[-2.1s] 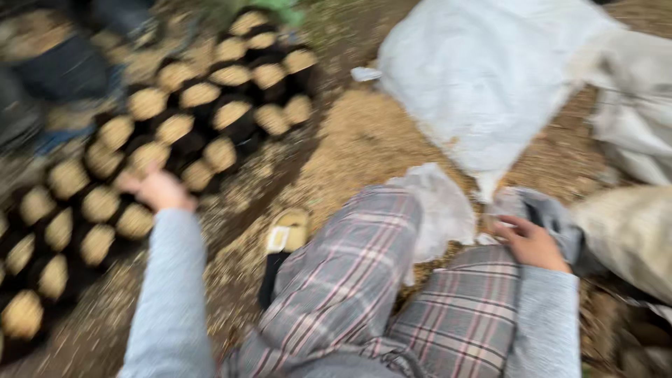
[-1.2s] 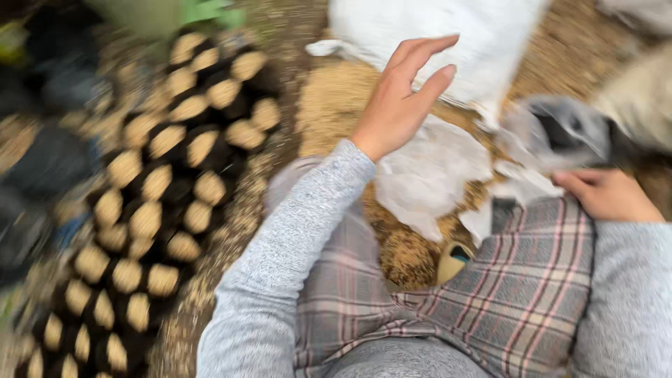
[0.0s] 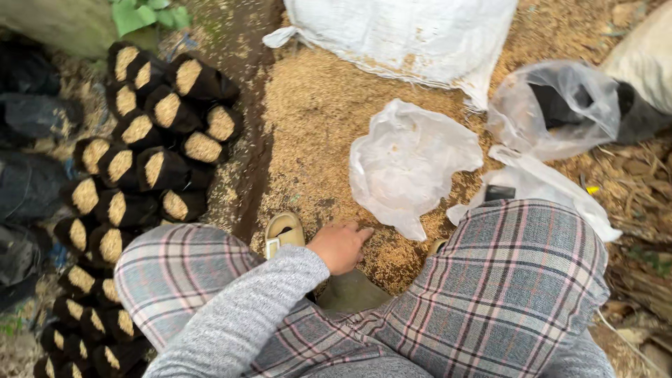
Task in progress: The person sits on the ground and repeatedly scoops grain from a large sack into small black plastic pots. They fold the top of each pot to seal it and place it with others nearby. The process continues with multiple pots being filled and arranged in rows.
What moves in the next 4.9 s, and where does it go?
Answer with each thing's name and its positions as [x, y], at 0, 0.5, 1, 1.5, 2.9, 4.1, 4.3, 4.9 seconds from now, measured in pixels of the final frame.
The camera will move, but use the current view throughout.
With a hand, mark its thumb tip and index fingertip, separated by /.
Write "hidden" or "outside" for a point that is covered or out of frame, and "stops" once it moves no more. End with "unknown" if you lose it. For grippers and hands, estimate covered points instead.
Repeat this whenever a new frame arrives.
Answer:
stack of flat black plastic pots: [500, 194] [533, 94] [317, 162] [310, 158] [291, 159] [344, 185] [425, 210] [513, 224]
small black plastic pot: hidden hidden hidden hidden [345, 175] [396, 131] [448, 153] [437, 181]
left hand: [359, 256]/[371, 229] [364, 203]/[357, 171] [363, 148]/[350, 133] [350, 157]/[329, 131] [334, 167]/[333, 144] [366, 200]/[358, 178] [436, 215]/[446, 202] [422, 170]/[426, 175]
right hand: [544, 195]/[550, 193] [572, 108]/[591, 110] [352, 180]/[363, 172] [357, 177]/[356, 169] [345, 177]/[344, 168] [416, 133]/[428, 133] [468, 148]/[479, 148] [431, 207]/[436, 197]

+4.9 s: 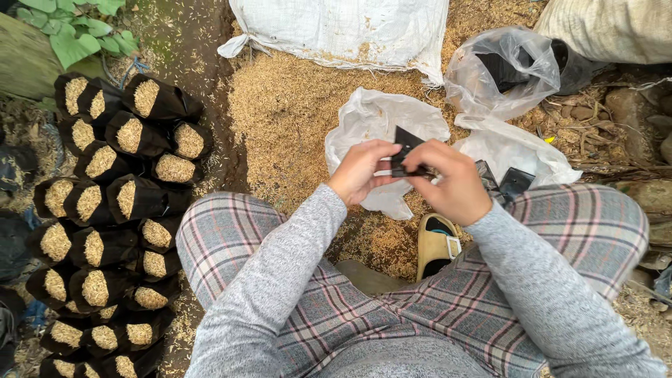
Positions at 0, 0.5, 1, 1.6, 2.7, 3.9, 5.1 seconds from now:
small black plastic pot: [411, 153] [347, 146] [342, 147] [350, 138] [350, 145] stops
left hand: [395, 147]/[399, 151] [332, 148]/[329, 141] [327, 144]/[327, 137] [355, 155]/[350, 153] [343, 163]/[339, 161] [340, 154]/[339, 154] [340, 153]/[338, 153]
right hand: [410, 177]/[413, 167] [375, 135]/[374, 120] [363, 160]/[368, 153] [357, 161]/[371, 156] [359, 154]/[360, 144] [363, 143]/[355, 149] [364, 143]/[355, 146]

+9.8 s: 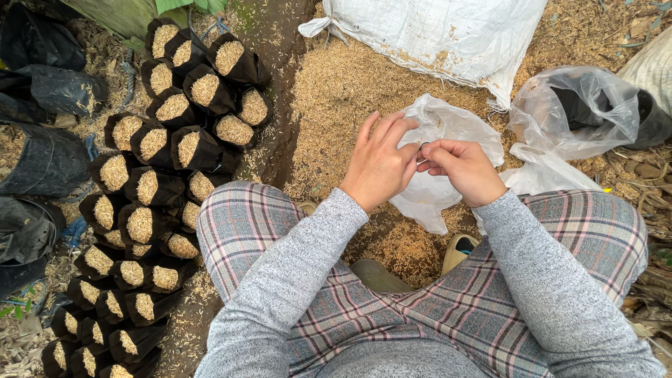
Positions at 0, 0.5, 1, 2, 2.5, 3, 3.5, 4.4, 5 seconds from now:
left hand: [413, 159]/[412, 154] [415, 159]/[413, 155] [411, 156]/[410, 154] [395, 140]/[394, 141] [402, 151]/[407, 148] [407, 153]/[404, 153] [393, 147]/[387, 153] [392, 152]/[384, 159] [377, 145]/[377, 136]
right hand: [431, 151]/[421, 154] [429, 153]/[421, 156] [422, 155]/[419, 154] [433, 154]/[429, 156] [437, 147]/[430, 153] [421, 156]/[424, 158] [428, 158]/[430, 153] [432, 152]/[440, 148] [436, 154]/[445, 155]

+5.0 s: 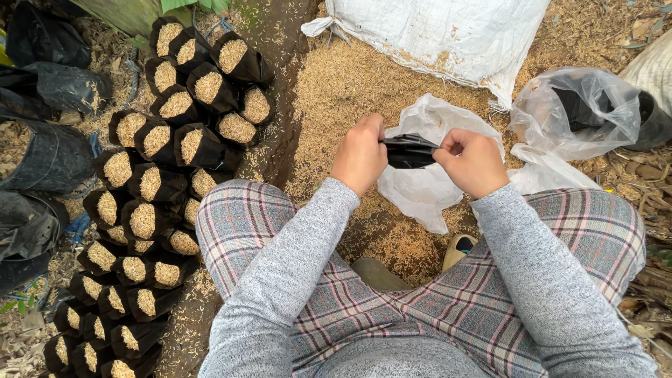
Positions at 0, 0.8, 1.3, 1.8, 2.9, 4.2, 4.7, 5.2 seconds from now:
thin white plastic bag: [425, 184] [425, 184] [425, 184] [425, 184] [425, 184] [435, 130] [417, 98] [409, 94]
small black plastic pot: [410, 151] [414, 142] [407, 142] [411, 163] [405, 174] [326, 135] stops
left hand: [379, 143]/[379, 135] [389, 145]/[404, 148] [390, 154]/[402, 140] [404, 168]/[419, 148] [398, 172]/[412, 152] [319, 129]/[316, 128] stops
right hand: [437, 154]/[446, 155] [433, 154]/[439, 143] [414, 153]/[416, 143] [404, 171]/[407, 166] [399, 186]/[401, 176] [388, 132]/[399, 122] [366, 119]/[382, 105] [376, 112]/[380, 92]

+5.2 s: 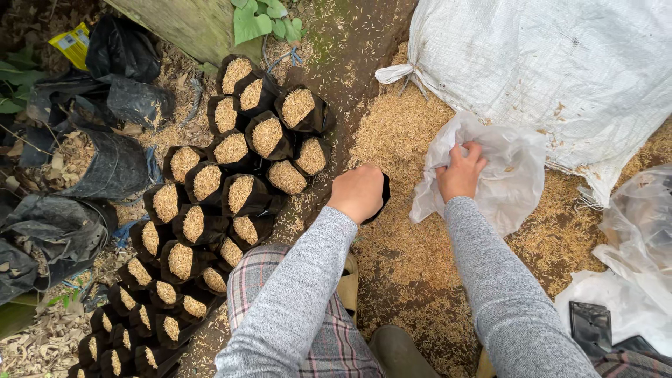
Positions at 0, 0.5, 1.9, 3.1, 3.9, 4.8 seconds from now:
thin white plastic bag: [488, 173] [474, 236] [494, 291] [514, 275] [501, 235] [490, 229]
small black plastic pot: [380, 196] [411, 202] [459, 241] [437, 229] [416, 233] [409, 229]
left hand: [375, 190]/[371, 188] [405, 199]/[400, 196] [447, 249]/[460, 224] [428, 233]/[431, 210] [405, 239]/[408, 219] [399, 240]/[401, 217]
right hand: [440, 167]/[450, 147] [461, 202]/[467, 193] [491, 240]/[480, 234] [540, 241]/[543, 233] [468, 216]/[482, 204] [445, 222]/[452, 207]

